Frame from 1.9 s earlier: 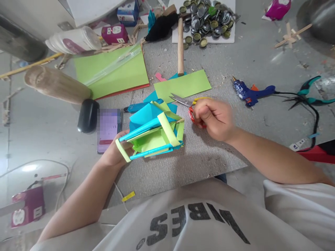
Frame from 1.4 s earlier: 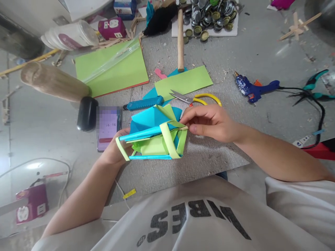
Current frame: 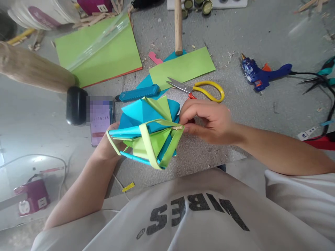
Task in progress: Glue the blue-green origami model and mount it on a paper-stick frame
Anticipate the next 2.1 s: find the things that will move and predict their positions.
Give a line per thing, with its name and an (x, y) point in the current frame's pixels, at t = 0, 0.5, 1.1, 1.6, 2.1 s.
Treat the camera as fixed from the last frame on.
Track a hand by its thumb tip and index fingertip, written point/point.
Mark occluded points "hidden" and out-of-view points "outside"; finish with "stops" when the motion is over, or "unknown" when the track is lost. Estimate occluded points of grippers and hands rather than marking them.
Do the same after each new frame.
left hand: (128, 129)/(135, 132) (130, 122)/(140, 130) (144, 133)/(141, 133) (140, 131)/(139, 134) (136, 128)/(138, 127)
right hand: (178, 134)/(180, 130) (182, 134)/(174, 126) (184, 136)/(175, 129) (186, 132)/(182, 131) (188, 130)/(184, 130)

